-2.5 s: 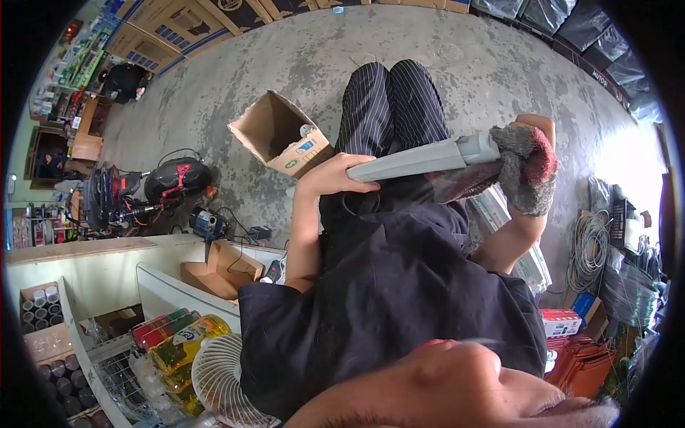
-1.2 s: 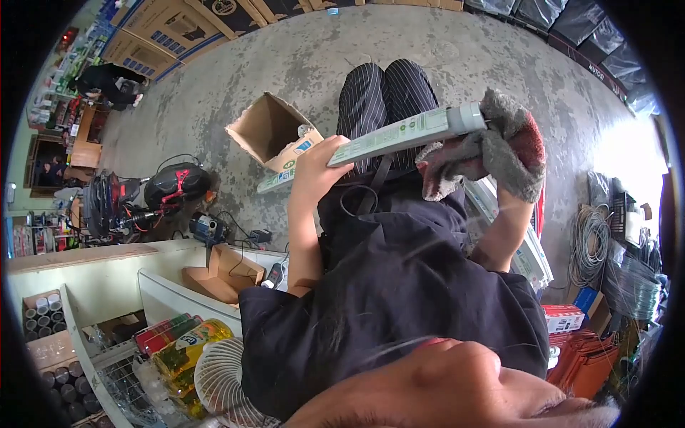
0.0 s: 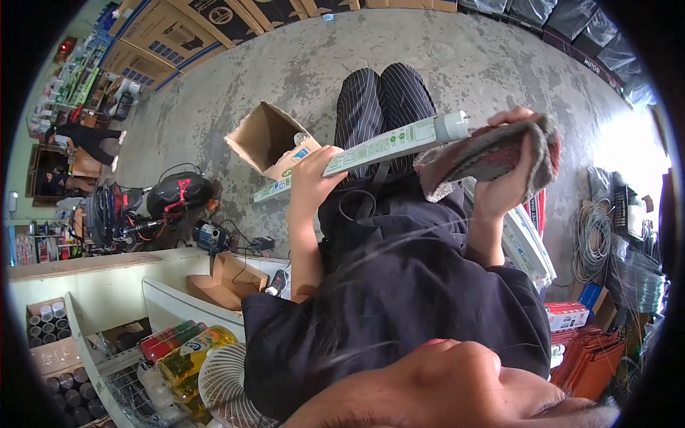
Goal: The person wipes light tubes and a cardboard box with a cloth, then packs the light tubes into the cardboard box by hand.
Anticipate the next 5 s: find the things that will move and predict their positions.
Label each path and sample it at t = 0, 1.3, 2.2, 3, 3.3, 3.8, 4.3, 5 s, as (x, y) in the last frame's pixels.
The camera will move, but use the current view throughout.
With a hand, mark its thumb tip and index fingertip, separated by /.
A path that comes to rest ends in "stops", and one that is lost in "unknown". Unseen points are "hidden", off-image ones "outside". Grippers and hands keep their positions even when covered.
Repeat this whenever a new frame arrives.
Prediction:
light tube in white-green sleeve: (369, 151) (364, 160) (378, 164) (371, 175) stops
gray and red cloth: (498, 155) (445, 145) (450, 161) (447, 161) (443, 162) (440, 157) (439, 168) (428, 156)
left hand: (347, 174)/(341, 156) (359, 184)/(356, 171) (377, 196)/(383, 150) (392, 193)/(390, 156) (392, 194)/(391, 158) (393, 193)/(390, 157) (394, 191)/(391, 158) (397, 187)/(392, 154)
right hand: (531, 134)/(520, 116) (428, 128)/(423, 117) (424, 154)/(428, 132) (418, 151)/(424, 129) (412, 163)/(417, 138) (417, 149)/(423, 124) (406, 166)/(401, 149) (401, 155)/(397, 143)

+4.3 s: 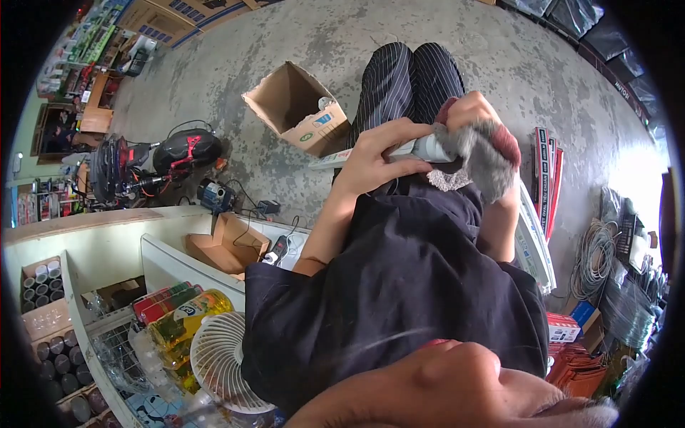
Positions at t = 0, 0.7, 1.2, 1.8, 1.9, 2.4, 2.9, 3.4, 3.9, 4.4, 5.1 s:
light tube in white-green sleeve: (402, 150) (404, 149) (405, 149) (405, 148) (406, 152) (403, 150) (387, 122) (385, 123) (394, 135) (392, 134) (385, 122)
gray and red cloth: (482, 155) (472, 140) (476, 140) (474, 153) (472, 163) (481, 130) (439, 164) (436, 158) (454, 155) (471, 140) (466, 134)
left hand: (426, 171)/(428, 135) (429, 167)/(429, 131) (430, 170)/(430, 135) (431, 168)/(428, 137) (429, 172)/(428, 140) (427, 173)/(431, 138) (411, 136)/(401, 98) (411, 135)/(398, 99) (423, 149)/(412, 112) (421, 148)/(411, 111) (412, 133)/(397, 100)
right hand: (447, 147)/(445, 127) (444, 133)/(440, 120) (449, 127)/(444, 116) (441, 150)/(441, 133) (434, 165)/(436, 149) (471, 117)/(458, 129) (416, 143)/(432, 126) (415, 150)/(427, 129) (438, 138)/(449, 121) (452, 130)/(451, 104) (470, 127)/(466, 105)

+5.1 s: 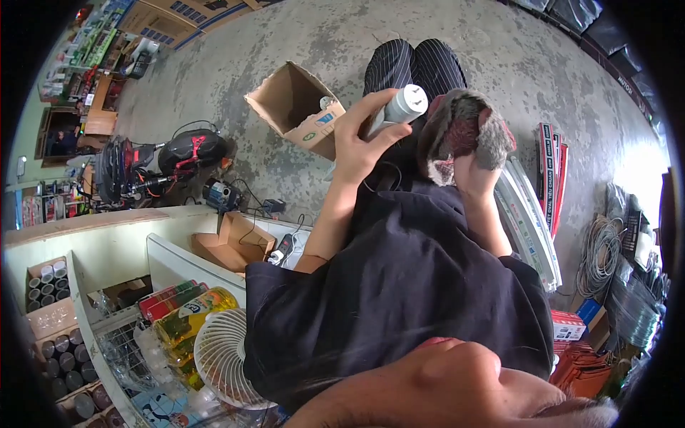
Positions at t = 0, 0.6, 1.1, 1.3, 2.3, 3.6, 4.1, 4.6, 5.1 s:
gray and red cloth: (464, 129) (470, 148) (469, 157) (528, 169) (508, 206) (519, 218) (521, 219) (538, 191) (530, 160)
left hand: (410, 129)/(395, 97) (400, 117)/(377, 84) unknown
right hand: (468, 122)/(464, 100) (468, 123)/(469, 109) (455, 126)/(490, 63) (596, 137)/(610, 133) (539, 217)/(533, 217) (556, 231)/(550, 230) (555, 220)/(548, 220) (570, 170)/(569, 157) (558, 157)/(564, 142)

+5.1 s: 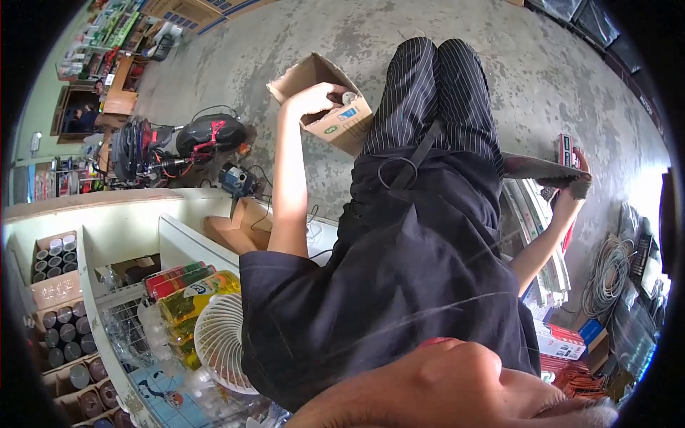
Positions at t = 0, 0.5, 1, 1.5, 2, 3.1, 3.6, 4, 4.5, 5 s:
light tube in white-green sleeve: (349, 100) (337, 78) (362, 88) (370, 91) (381, 95) (383, 97) (367, 96) (374, 97) (363, 95) (367, 84)
gray and red cloth: (548, 171) (559, 169) (398, 95) (426, 66) (458, 85) (454, 105) (442, 110) (435, 117) (425, 107) (413, 121)
left hand: (340, 113)/(351, 97) (338, 78)/(337, 56) (381, 96)/(372, 68) (401, 100)/(389, 75) (400, 105)/(393, 81) (400, 108)/(391, 82) (370, 101)/(370, 69) (383, 103)/(380, 75) (364, 101)/(367, 68) (374, 91)/(365, 63)
right hand: (575, 170)/(582, 155) (611, 193)/(595, 133) (390, 91)/(377, 54) (420, 61)/(410, 47) (481, 31)/(460, 30) (456, 93)/(458, 66) (454, 107)/(451, 65) (434, 110)/(422, 69) (431, 105)/(407, 57) (419, 125)/(407, 75)

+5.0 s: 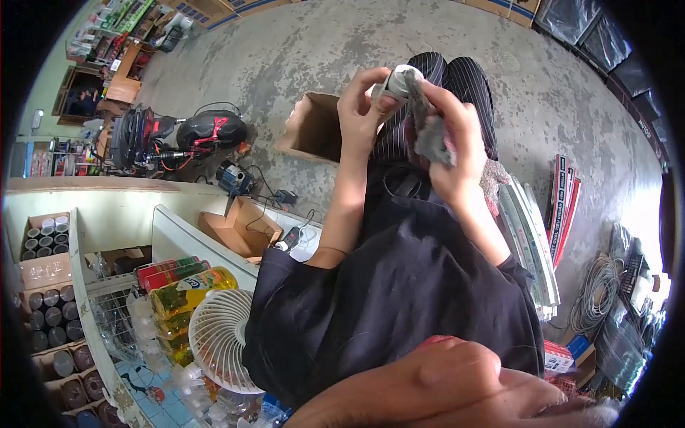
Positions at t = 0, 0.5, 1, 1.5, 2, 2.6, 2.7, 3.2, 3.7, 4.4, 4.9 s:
light tube in white-green sleeve: (390, 91) (389, 88) (392, 87) (386, 87) (388, 93) (382, 95) (396, 100) (398, 95) (383, 98) (362, 85) (343, 67)
gray and red cloth: (430, 131) (430, 129) (436, 120) (448, 114) (438, 106) (422, 98) (433, 105) (444, 109) (434, 103) (448, 80) (431, 56)
left hand: (394, 98)/(386, 72) (397, 96)/(380, 73) (401, 97)/(381, 72) (392, 92)/(378, 70) (392, 101)/(383, 73) (403, 99)/(390, 75) (411, 104)/(396, 78) (410, 105)/(397, 80) (399, 107)/(387, 79) (345, 75)/(348, 51) (320, 54)/(329, 32)
right hand: (434, 135)/(431, 87) (436, 127)/(425, 85) (435, 112)/(436, 73) (465, 113)/(459, 73) (448, 95)/(435, 56) (423, 89)/(428, 67) (415, 85)/(427, 68) (427, 87)/(432, 70) (414, 82)/(410, 71) (461, 16)/(436, 18) unknown

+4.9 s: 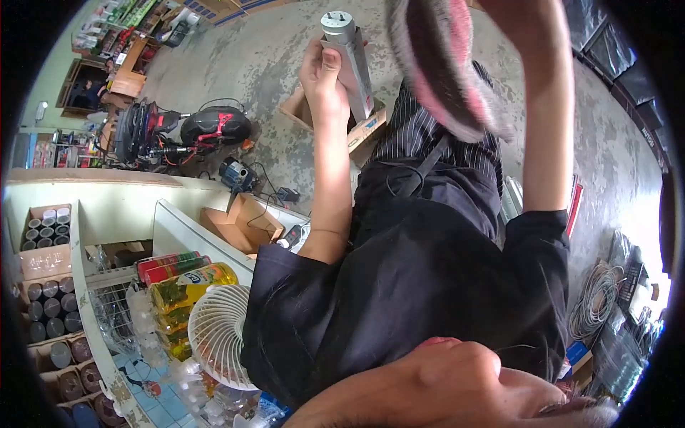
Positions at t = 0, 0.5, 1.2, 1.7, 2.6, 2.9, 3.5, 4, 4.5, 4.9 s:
light tube in white-green sleeve: (351, 66) (303, 15) (421, 57) (472, 90) (467, 87) (507, 83) (488, 43) (393, 38) (390, 32) (354, 32)
gray and red cloth: (439, 59) (341, 56) (391, 54) (561, 122) (559, 127) (536, 102) (459, 113) (422, 118) (430, 117) (487, 129)
left hand: (329, 53)/(338, 31) (296, 37)/(312, 24) (338, 42)/(368, 17) (301, 68)/(316, 63) (280, 70)/(321, 51) (352, 61)/(397, 53) (422, 45)/(445, 48) outside outside outside

